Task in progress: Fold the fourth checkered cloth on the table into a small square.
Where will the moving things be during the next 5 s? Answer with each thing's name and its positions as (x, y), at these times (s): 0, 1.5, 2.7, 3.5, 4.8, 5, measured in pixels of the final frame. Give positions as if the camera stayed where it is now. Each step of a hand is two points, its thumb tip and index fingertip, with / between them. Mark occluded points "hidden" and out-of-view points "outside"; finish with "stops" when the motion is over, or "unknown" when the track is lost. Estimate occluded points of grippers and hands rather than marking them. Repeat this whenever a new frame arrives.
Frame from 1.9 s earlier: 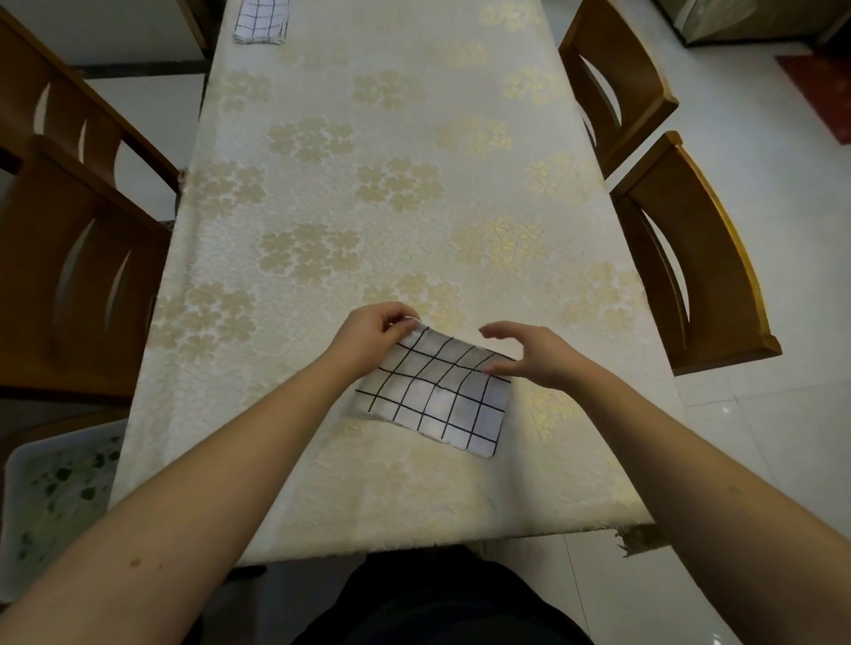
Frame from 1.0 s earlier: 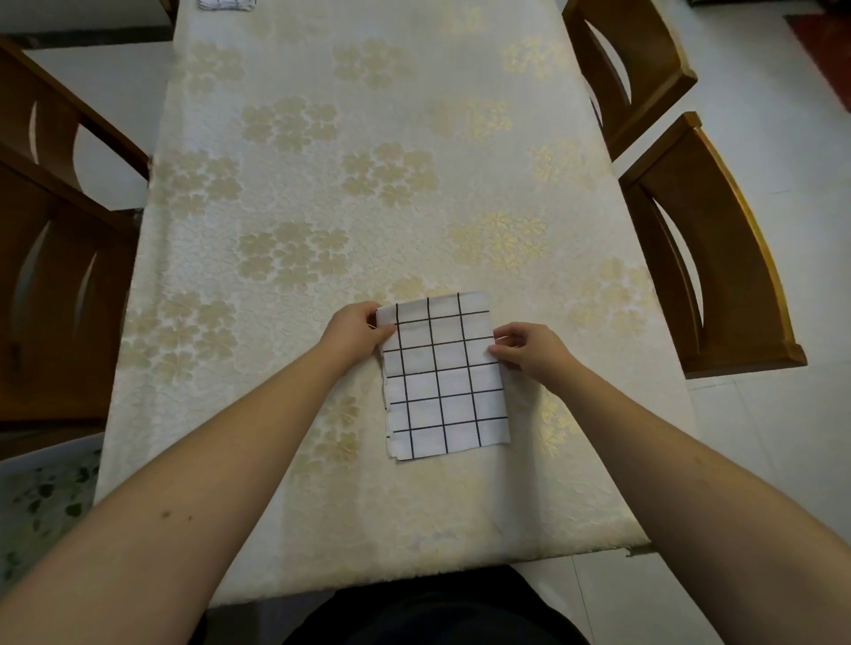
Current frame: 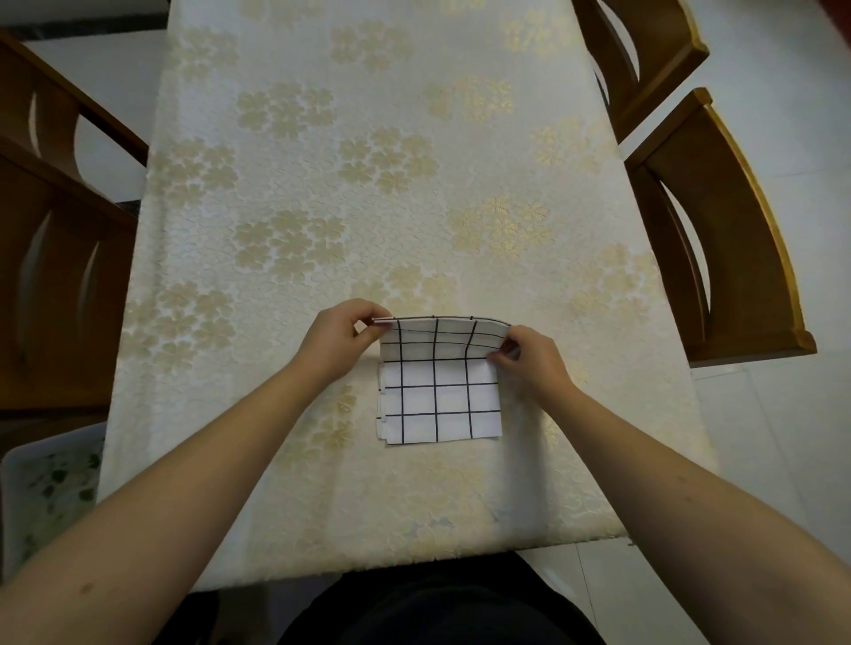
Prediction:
white checkered cloth: (439, 378) (449, 412) (448, 400) (445, 392) stops
left hand: (387, 322)/(391, 319) (398, 445)/(400, 425) (375, 436)/(396, 418) (432, 406)/(433, 383) (424, 393)/(404, 333) (424, 396)/(406, 332)
right hand: (492, 356)/(495, 352) (499, 439)/(494, 421) (495, 442)/(491, 421) (461, 384)/(487, 349) (425, 360)/(442, 322) (448, 376)/(462, 341)

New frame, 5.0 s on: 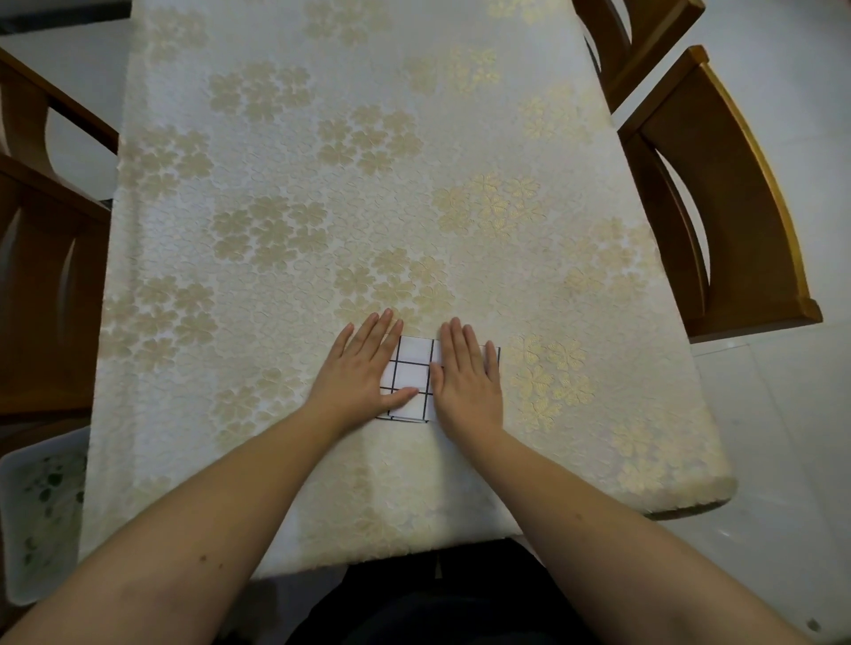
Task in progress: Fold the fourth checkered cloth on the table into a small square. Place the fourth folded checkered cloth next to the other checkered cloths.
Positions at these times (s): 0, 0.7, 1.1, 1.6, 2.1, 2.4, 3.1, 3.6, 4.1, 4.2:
white checkered cloth: (428, 380) (436, 386) (434, 402) (462, 423) (568, 563) outside outside outside outside outside
left hand: (415, 384)/(394, 318) (394, 354)/(400, 333) (384, 364)/(390, 359) (402, 384)/(404, 370) (452, 477)/(457, 452) (436, 530)/(446, 505) (500, 632)/(518, 604) outside outside outside
right hand: (439, 362)/(453, 325) (479, 360)/(490, 340) (486, 379)/(489, 373) (509, 389)/(498, 393) (579, 448)/(569, 437) (601, 541)/(597, 524) outside outside outside outside

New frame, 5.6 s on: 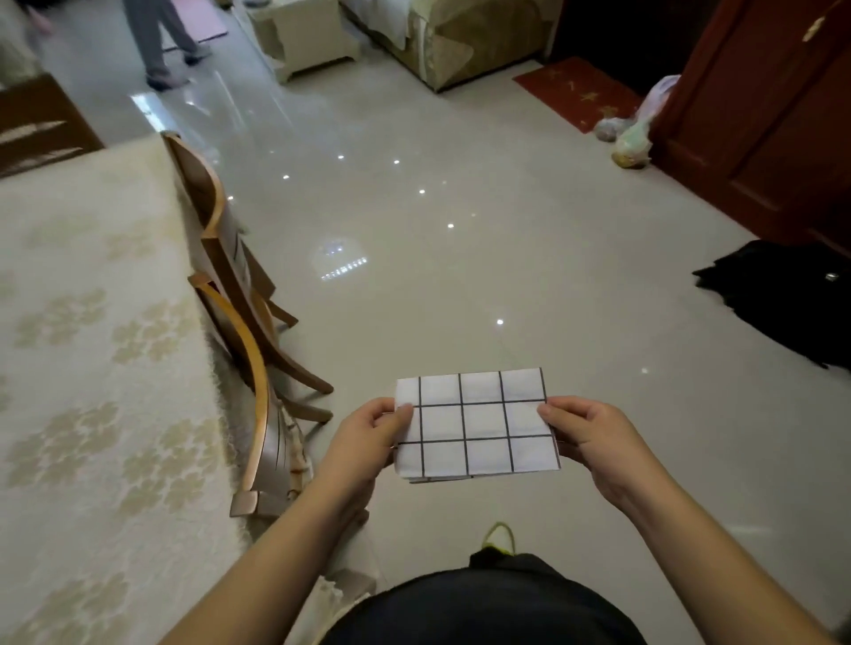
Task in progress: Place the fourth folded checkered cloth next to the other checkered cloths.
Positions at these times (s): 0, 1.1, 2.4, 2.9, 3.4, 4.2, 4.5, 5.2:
white checkered cloth: (475, 424) (319, 232) (259, 103) (216, 77) (211, 47) (142, 34) (102, 28) (26, 6)
left hand: (408, 409)/(416, 415) (268, 233)/(272, 233) (219, 107)/(222, 107) (179, 85)/(181, 85) (179, 51)/(181, 52) (113, 41)/(112, 41) (74, 36)/(73, 37) outside/(1, 13)
right hand: (539, 409)/(531, 406) (362, 206)/(358, 207) (286, 87)/(282, 90) (239, 58)/(238, 63) (230, 32)/(230, 37) (158, 19)/(157, 24) (115, 12)/(113, 16) outside

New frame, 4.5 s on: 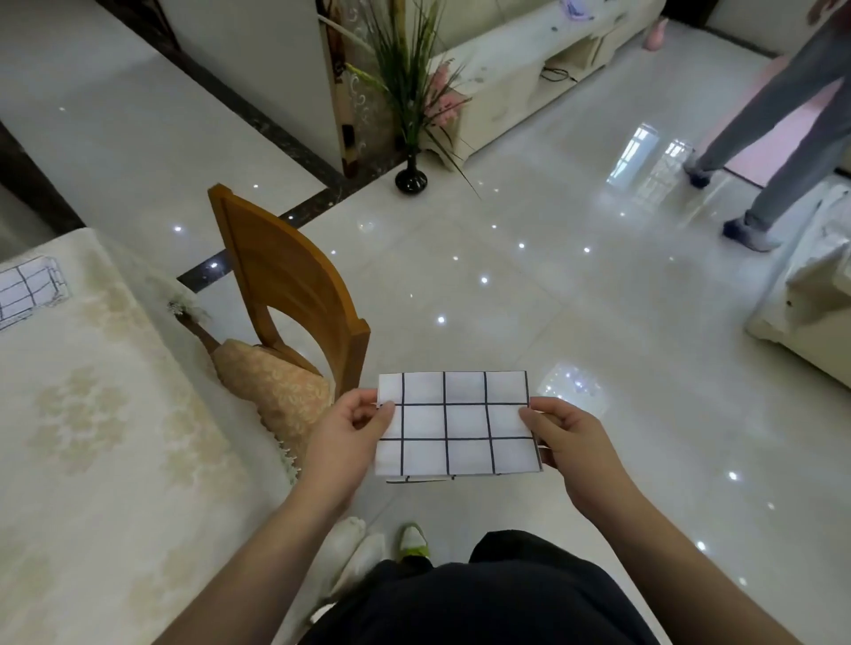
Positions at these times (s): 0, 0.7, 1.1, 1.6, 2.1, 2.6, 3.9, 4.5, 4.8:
white checkered cloth: (456, 424) (465, 231) (435, 160) (329, 114) (246, 87) (194, 64) outside outside outside
left hand: (392, 401)/(394, 393) (415, 218)/(419, 217) (385, 149)/(388, 145) (279, 106)/(274, 109) (197, 85)/(197, 86) (155, 65)/(155, 71) outside outside outside
right hand: (524, 412)/(517, 405) (513, 211)/(506, 210) (476, 134)/(471, 132) (361, 80)/(357, 82) (269, 53)/(264, 53) (205, 29)/(201, 35) outside outside outside

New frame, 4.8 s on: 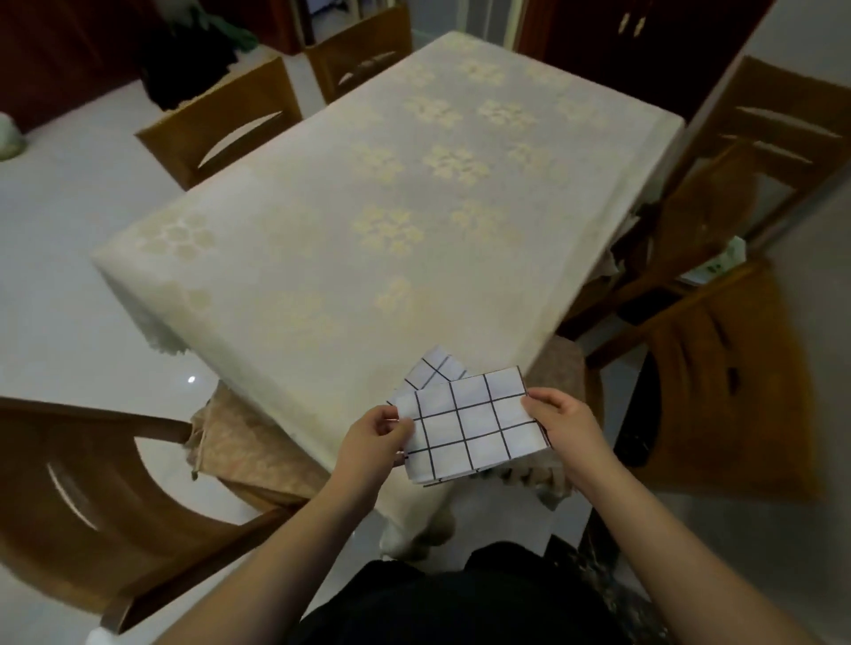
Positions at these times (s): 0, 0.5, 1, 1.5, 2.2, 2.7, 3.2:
white checkered cloth: (471, 424) (445, 401) (434, 400) (434, 398) (429, 410) stops
left hand: (408, 422)/(409, 420) (401, 429)/(399, 430) (393, 430)/(392, 429) (386, 415)/(365, 415) (421, 408)/(398, 395) (429, 421)/(387, 401) (430, 430)/(378, 417)
right hand: (521, 398)/(521, 391) (475, 361)/(474, 361) (455, 359)/(453, 358) (454, 344)/(452, 340) (425, 398)/(415, 382) (439, 398)/(424, 362) (437, 396)/(422, 360)

